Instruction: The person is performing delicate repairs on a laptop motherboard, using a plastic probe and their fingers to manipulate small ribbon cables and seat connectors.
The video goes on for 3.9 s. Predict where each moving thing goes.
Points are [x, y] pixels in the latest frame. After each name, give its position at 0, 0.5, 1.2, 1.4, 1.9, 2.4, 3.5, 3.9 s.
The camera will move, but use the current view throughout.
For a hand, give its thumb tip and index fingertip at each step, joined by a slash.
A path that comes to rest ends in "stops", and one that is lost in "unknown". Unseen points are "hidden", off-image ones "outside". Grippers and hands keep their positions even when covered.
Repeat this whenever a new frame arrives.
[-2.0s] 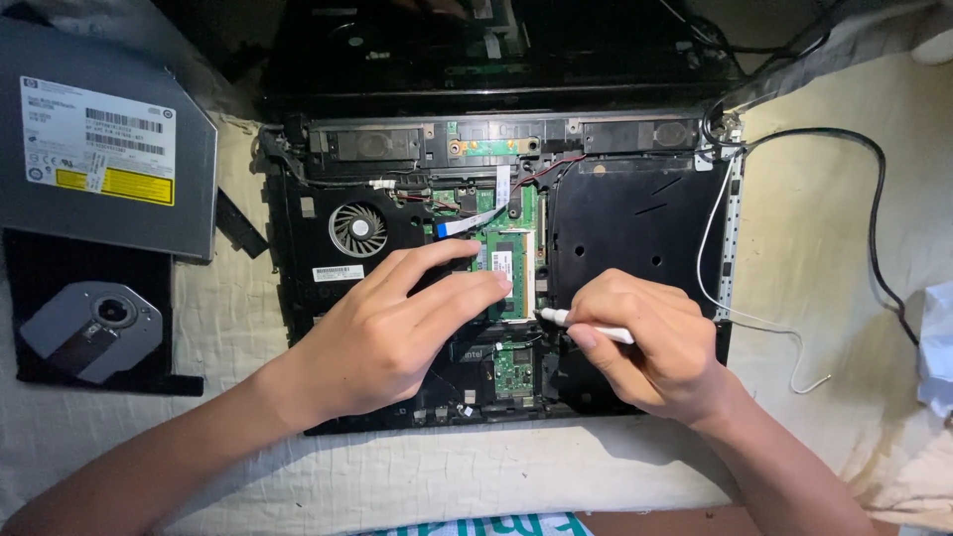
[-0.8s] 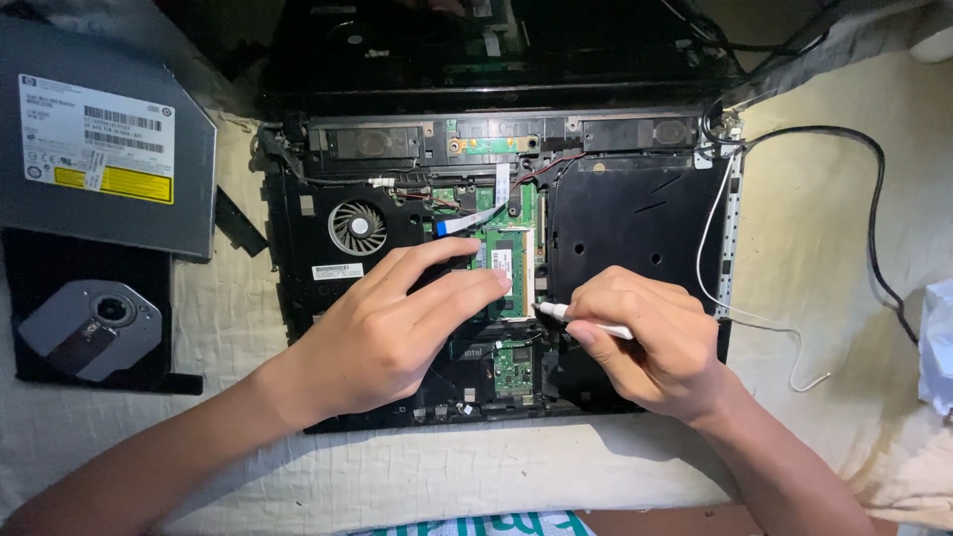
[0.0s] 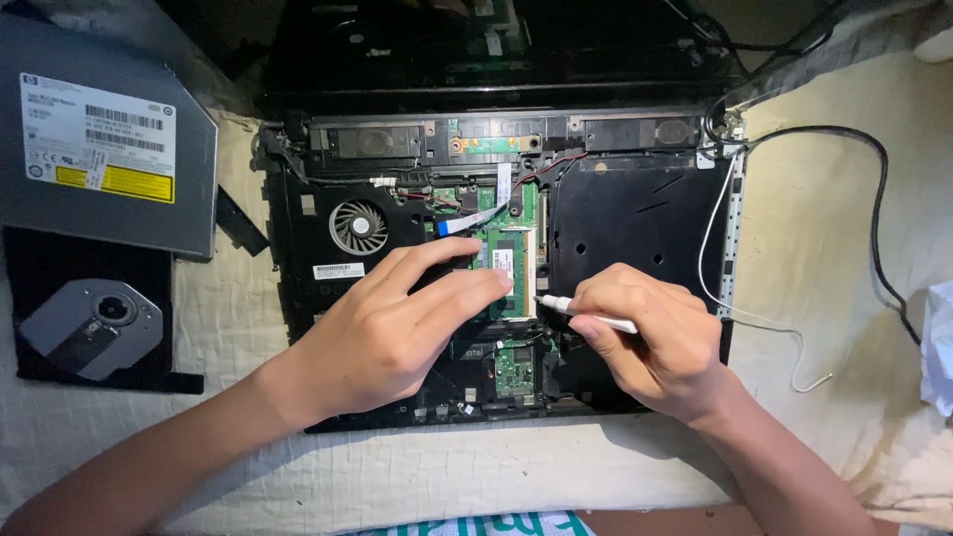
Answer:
white pen-shaped probe tool: [587, 314] [587, 314] [588, 324] [589, 374] [559, 387] [553, 386] hidden hidden
left hand: [454, 298]/[501, 283] [465, 304]/[501, 284] [473, 309]/[501, 285] [476, 310]/[501, 285] [472, 309]/[498, 286] [469, 310]/[497, 283] stops
right hand: [581, 320]/[582, 310] [580, 320]/[580, 307] [577, 325]/[577, 316] [569, 375]/[576, 373] [530, 382]/[553, 381] [532, 403]/[541, 372] [568, 409]/[544, 406] [532, 436]/[546, 403]

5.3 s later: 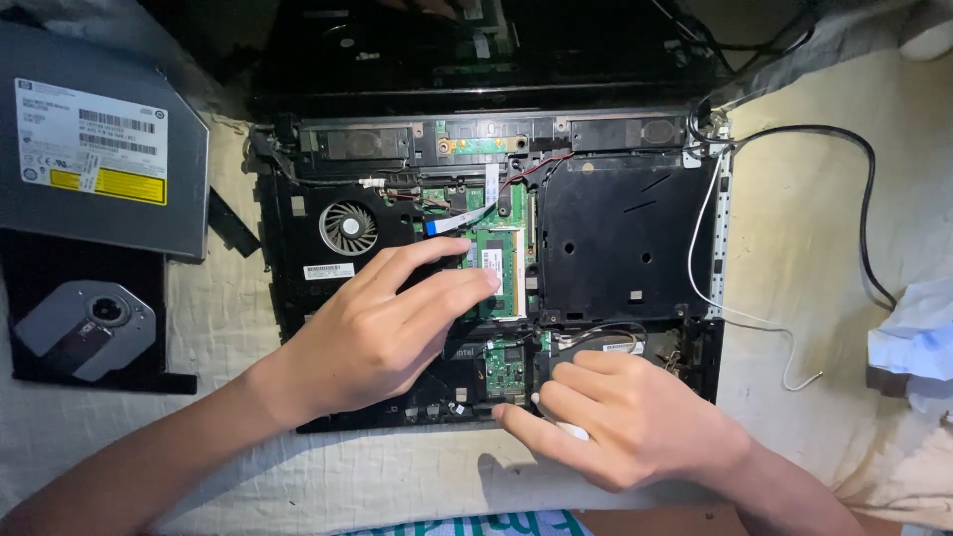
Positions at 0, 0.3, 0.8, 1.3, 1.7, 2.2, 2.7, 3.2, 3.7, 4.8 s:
right hand: [528, 416]/[503, 403] [523, 421]/[505, 403] [527, 424]/[517, 402] [531, 417]/[514, 404] [527, 434]/[510, 414] [536, 420]/[530, 410] [534, 421]/[519, 411] [528, 419]/[510, 405] [529, 422]/[526, 401] [520, 424]/[510, 394]

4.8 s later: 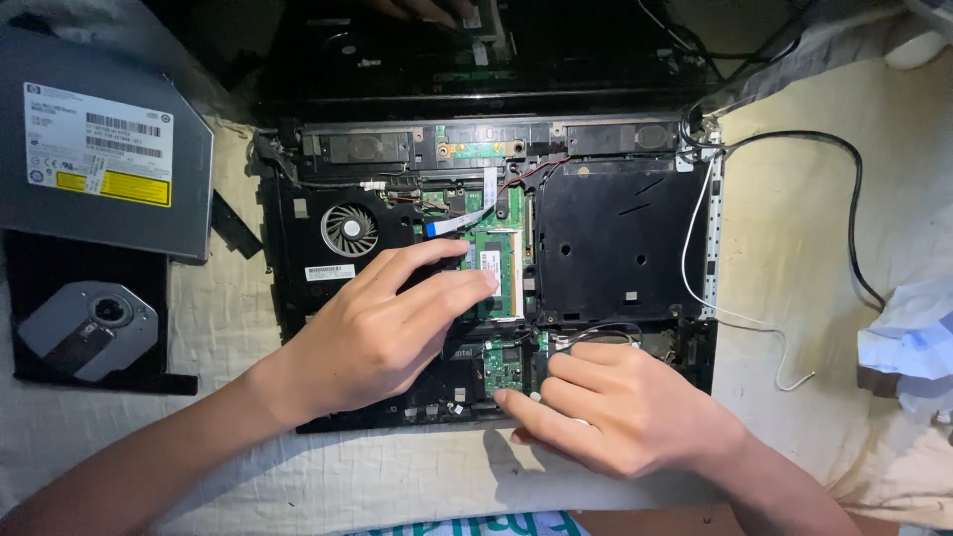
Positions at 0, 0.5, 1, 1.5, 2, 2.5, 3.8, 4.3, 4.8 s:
white pen-shaped probe tool: [566, 414] [567, 420] [579, 411] [565, 415] [570, 410] [564, 411] [621, 236] [579, 179] [578, 194]
right hand: [518, 422]/[507, 392] [518, 406]/[500, 399] [530, 409]/[504, 387] [521, 407]/[495, 396] [526, 414]/[501, 389] [523, 408]/[496, 395] [582, 238]/[589, 234] [548, 172]/[560, 185] [541, 188]/[552, 200]

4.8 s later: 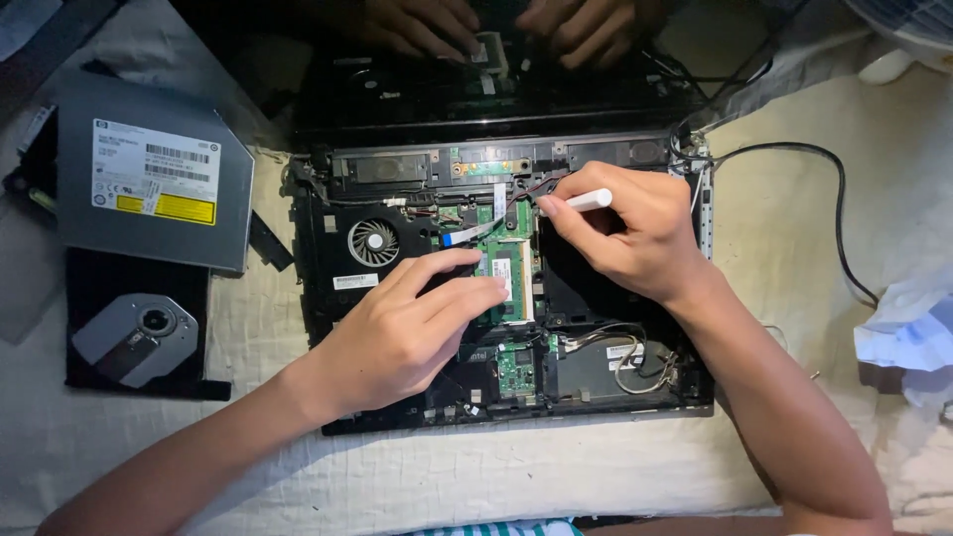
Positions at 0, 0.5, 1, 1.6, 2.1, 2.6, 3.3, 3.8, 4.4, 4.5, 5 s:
white pen-shaped probe tool: [581, 203] [561, 263] [573, 260] [586, 255] [577, 255] [579, 256] [572, 257] stops
left hand: [461, 310]/[498, 294] [466, 314]/[498, 292] [464, 312]/[499, 290] [472, 310]/[501, 287] [462, 313]/[501, 285] [462, 313]/[501, 286] [465, 308]/[501, 287] [436, 284]/[434, 288] [285, 280]/[369, 226] [302, 266]/[358, 240] [248, 196]/[278, 207]
right hand: [547, 198]/[558, 209] [526, 249]/[544, 252] [534, 252]/[552, 252] [542, 255]/[558, 254] [536, 253]/[555, 256] stops

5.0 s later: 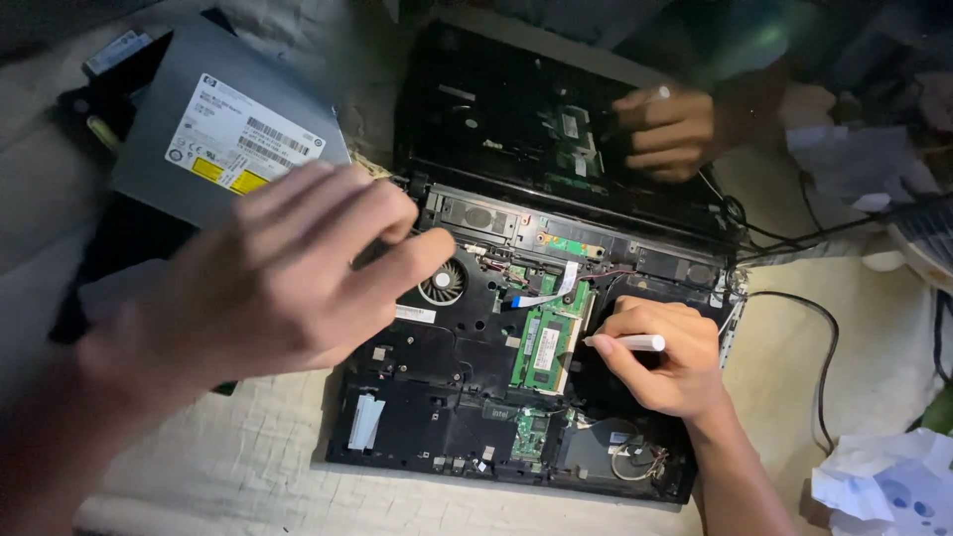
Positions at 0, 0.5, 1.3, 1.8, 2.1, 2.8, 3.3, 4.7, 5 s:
white pen-shaped probe tool: [628, 342] [630, 342] [632, 335] [631, 335] [630, 331] [628, 325] [624, 317] [611, 328] [611, 328]
left hand: [394, 226]/[425, 249] [204, 441]/[146, 386] [219, 535]/[138, 476] unknown
right hand: [595, 332]/[609, 345] [600, 331]/[612, 344] [604, 325]/[611, 343] [602, 323]/[618, 341] [601, 322]/[615, 338] [600, 317]/[609, 317] [595, 315]/[607, 308] [591, 324]/[597, 322] [589, 324]/[597, 320]

